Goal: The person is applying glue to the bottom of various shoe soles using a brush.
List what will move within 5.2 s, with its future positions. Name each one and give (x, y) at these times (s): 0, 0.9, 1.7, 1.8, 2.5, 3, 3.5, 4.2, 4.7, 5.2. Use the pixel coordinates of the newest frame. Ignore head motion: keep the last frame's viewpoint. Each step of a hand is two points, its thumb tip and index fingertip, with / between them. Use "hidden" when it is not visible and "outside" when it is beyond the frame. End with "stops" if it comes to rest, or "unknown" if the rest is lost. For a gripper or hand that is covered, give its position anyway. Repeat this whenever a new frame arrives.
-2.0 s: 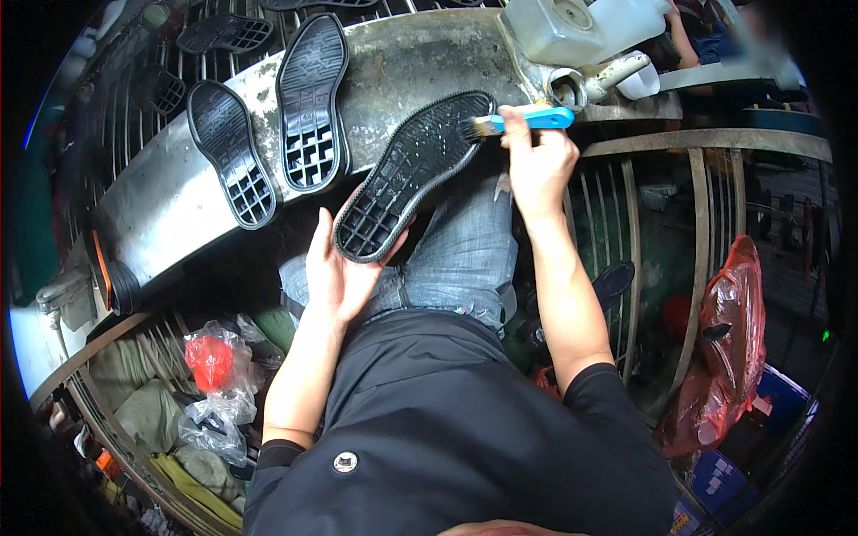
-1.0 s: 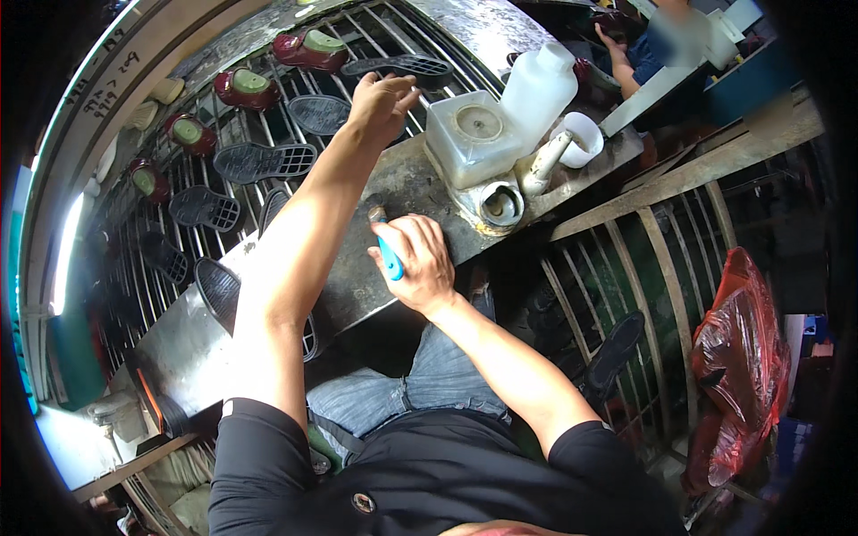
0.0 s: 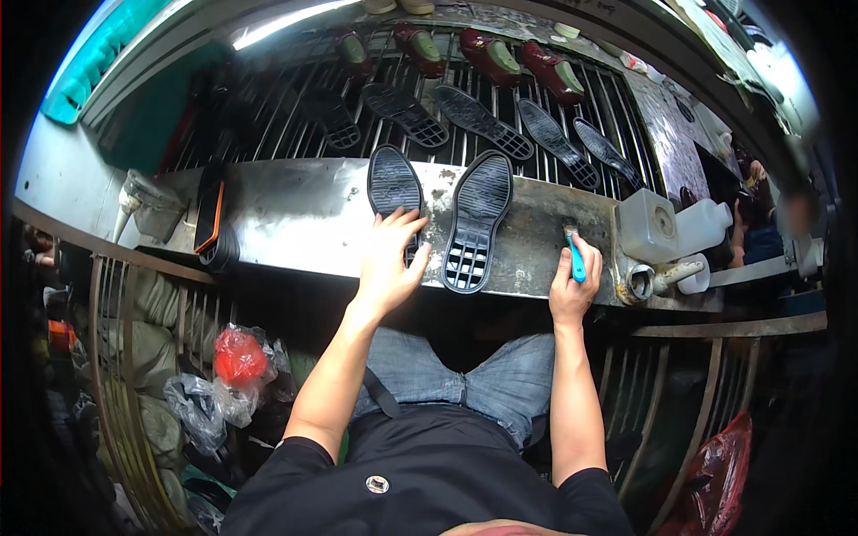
blue-handled glue brush: (575, 255) (577, 252) (586, 249) (590, 251) (588, 248) (591, 247) (588, 250) (571, 251) (605, 256) (593, 242)
left hand: (428, 249)/(422, 220) (427, 246)/(421, 223) (440, 250)/(434, 226) (444, 250)/(438, 226) (442, 250)/(436, 229) (445, 250)/(440, 231) (444, 249)/(438, 229) (418, 249)/(420, 227) (450, 250)/(444, 231) (445, 243)/(442, 229)
right hand: (564, 249)/(573, 237) (569, 247)/(576, 234) (581, 241)/(586, 228) (584, 241)/(589, 230) (582, 240)/(586, 228) (584, 238)/(588, 226) (581, 240)/(585, 228) (563, 246)/(572, 233) (588, 241)/(593, 231) (584, 234)/(589, 223)

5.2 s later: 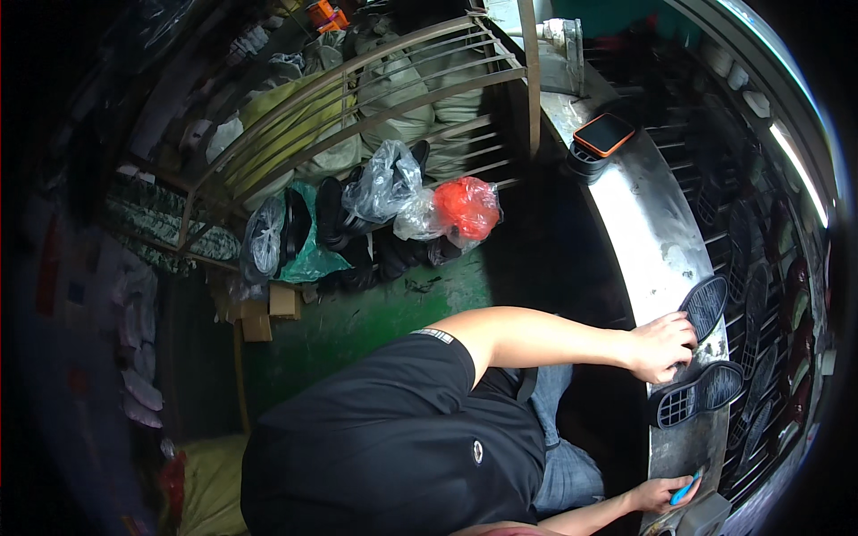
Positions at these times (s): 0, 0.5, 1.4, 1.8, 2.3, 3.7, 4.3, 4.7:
blue-handled glue brush: (686, 488) (685, 489) (680, 478) (677, 480) (687, 456) (691, 447) (681, 468) (683, 471)
left hand: (670, 374)/(680, 366) (671, 374)/(680, 366) (663, 377)/(681, 364) (663, 355)/(677, 348) (672, 333)/(684, 322) (589, 374)/(594, 366) (555, 319)/(552, 316) (566, 364)/(576, 359)
right hand: (693, 479)/(700, 477) (692, 480)/(700, 478) (683, 481)/(691, 483) (682, 465)/(692, 472) (690, 447)/(695, 458) (690, 433)/(695, 447) (682, 458)/(696, 465) (685, 460)/(698, 467)

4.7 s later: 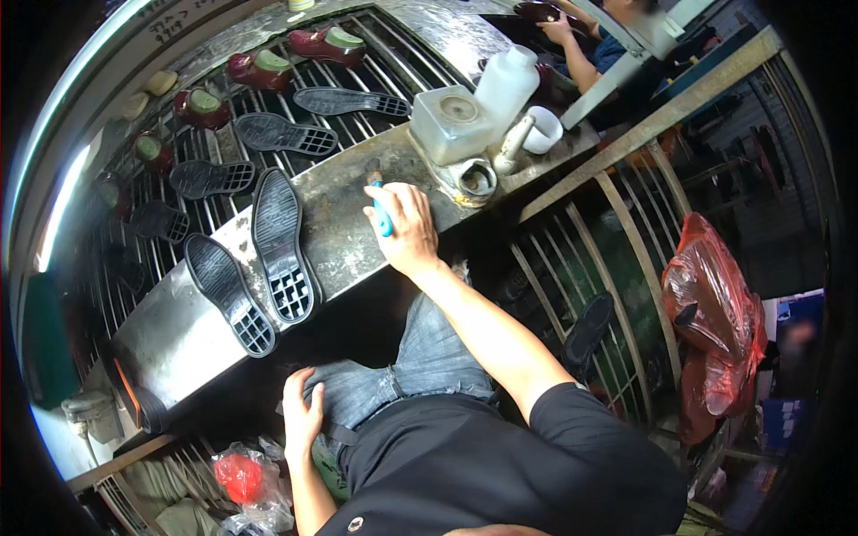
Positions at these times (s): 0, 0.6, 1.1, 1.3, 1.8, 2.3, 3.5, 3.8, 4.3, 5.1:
blue-handled glue brush: (381, 208) (395, 203) (515, 212) (509, 195) (425, 257) (462, 242) (406, 365) (447, 252) (456, 211) (384, 377)
black rubber shoe sole: (228, 293) (233, 288) (255, 304) (371, 307) (379, 298) (388, 301) (387, 284) (392, 285) (388, 291) (384, 284)
left hand: (317, 387)/(311, 377) (253, 319)/(221, 312) (277, 390)/(248, 361) (338, 367)/(335, 336) (326, 336)/(356, 311) (334, 341)/(364, 306) (322, 324)/(356, 298) stops
right hand: (367, 212)/(371, 190) (380, 205)/(383, 188) (499, 206)/(497, 198) (503, 194)/(504, 187) (418, 252)/(415, 249) (445, 242)/(447, 235) (388, 371)/(388, 354) (434, 251)/(441, 256) (444, 204)/(446, 200) (373, 388)/(366, 366)

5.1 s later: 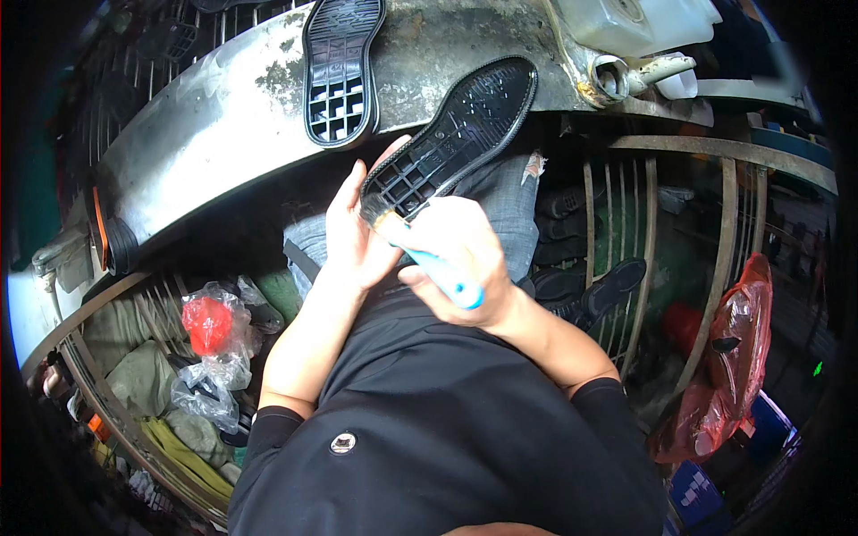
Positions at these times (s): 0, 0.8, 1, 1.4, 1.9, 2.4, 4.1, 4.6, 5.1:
blue-handled glue brush: (426, 257) (586, 104) (553, 88) (480, 54) (483, 55) (491, 46) hidden (490, 45) (496, 50)
black rubber shoe sole: (449, 141) (455, 136) (431, 52) outside outside stops
black rubber shoe sole: (341, 67) (341, 67) (341, 67) (341, 67) (341, 67) (341, 67) (341, 67) (341, 67) (302, 65)
left hand: (359, 162)/(411, 140) (355, 158)/(400, 130) (353, 72)/(391, 49) outside outside (381, 84)/(373, 45) (381, 88)/(371, 58) (375, 85)/(371, 59) (283, 101)/(281, 54)
right hand: (405, 267)/(409, 235) (568, 93)/(564, 101) (531, 74)/(537, 67) (458, 51)/(478, 29) (464, 48)/(480, 25) (475, 42)/(484, 27) unknown

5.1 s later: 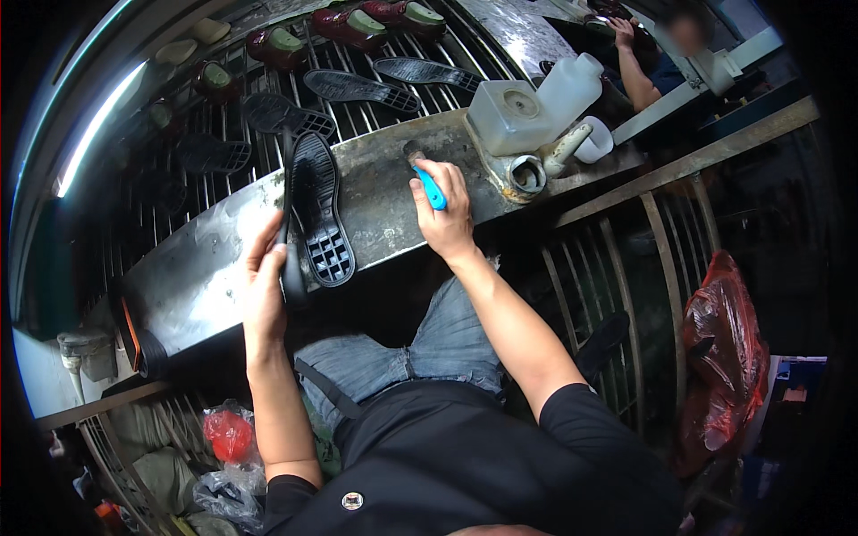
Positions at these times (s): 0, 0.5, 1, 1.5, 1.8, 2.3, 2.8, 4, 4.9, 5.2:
blue-handled glue brush: (428, 182) (567, 200) (469, 238) (479, 201) (536, 223) (461, 233) (428, 312) (489, 204) (484, 221) (497, 203)
black rubber shoe sole: (291, 221) (386, 273) (409, 269) (410, 269) (426, 272) (409, 259) (408, 260) (407, 267) (413, 268) (406, 259)
left hand: (281, 249)/(273, 210) (332, 297)/(372, 279) (360, 291)/(401, 282) (364, 295)/(404, 281) (384, 304)/(414, 286) (345, 292)/(382, 275) (338, 290)/(371, 267) (336, 289)/(373, 266) (345, 291)/(378, 268) (332, 287)/(366, 262)
right hand: (414, 179)/(421, 162) (553, 192)/(552, 186) (465, 232)/(459, 223) (463, 202)/(467, 195) (513, 217)/(516, 215) (454, 233)/(454, 224) (410, 317)/(409, 311) (479, 195)/(479, 195) (469, 219)/(476, 224) (479, 197)/(483, 201)

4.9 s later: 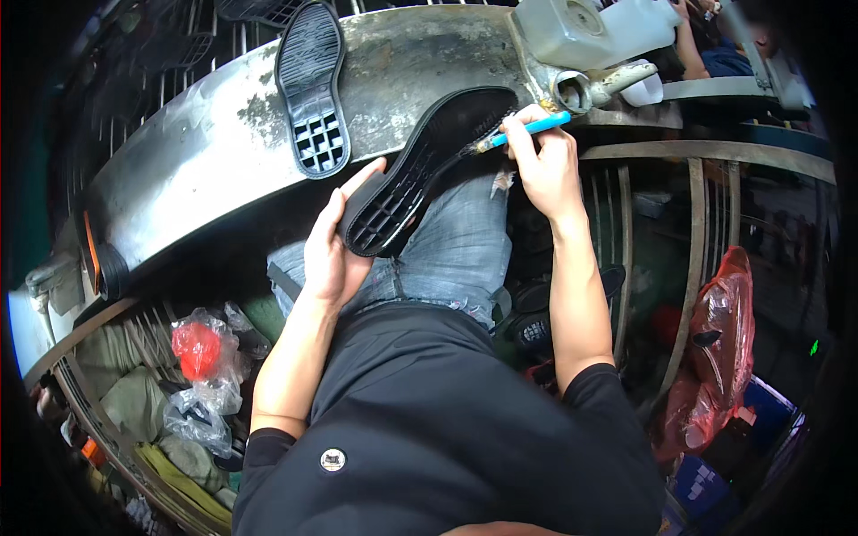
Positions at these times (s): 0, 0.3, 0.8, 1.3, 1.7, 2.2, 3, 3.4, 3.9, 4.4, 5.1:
blue-handled glue brush: (520, 131) (543, 114) (434, 83) (426, 86) (439, 82) (441, 76) (443, 77) (524, 123) (775, 392) (764, 343) (776, 309)
black rubber shoe sole: (426, 167) (420, 155) outside outside outside stops
black rubber shoe sole: (312, 88) (312, 88) (312, 88) (312, 88) (312, 88) (312, 88) (312, 88) (264, 78) stops
left hand: (335, 186)/(380, 163) (321, 180)/(366, 153) (352, 6)/outside outside (400, 37)/(394, 5) (336, 108)/(346, 68) (338, 106)/(348, 71) (276, 141)/(287, 95) (277, 135)/(291, 95) (283, 145)/(296, 102) (296, 133)/(298, 98)
right hand: (504, 124)/(509, 132) (524, 101)/(527, 108) (418, 80)/(435, 56) (413, 86)/(429, 61) (419, 81)/(436, 58) (424, 76)/(438, 55) (424, 76)/(435, 55) (505, 119)/(519, 85) (776, 374)/(781, 366) (751, 338)/(766, 321) (768, 297)/(774, 298)

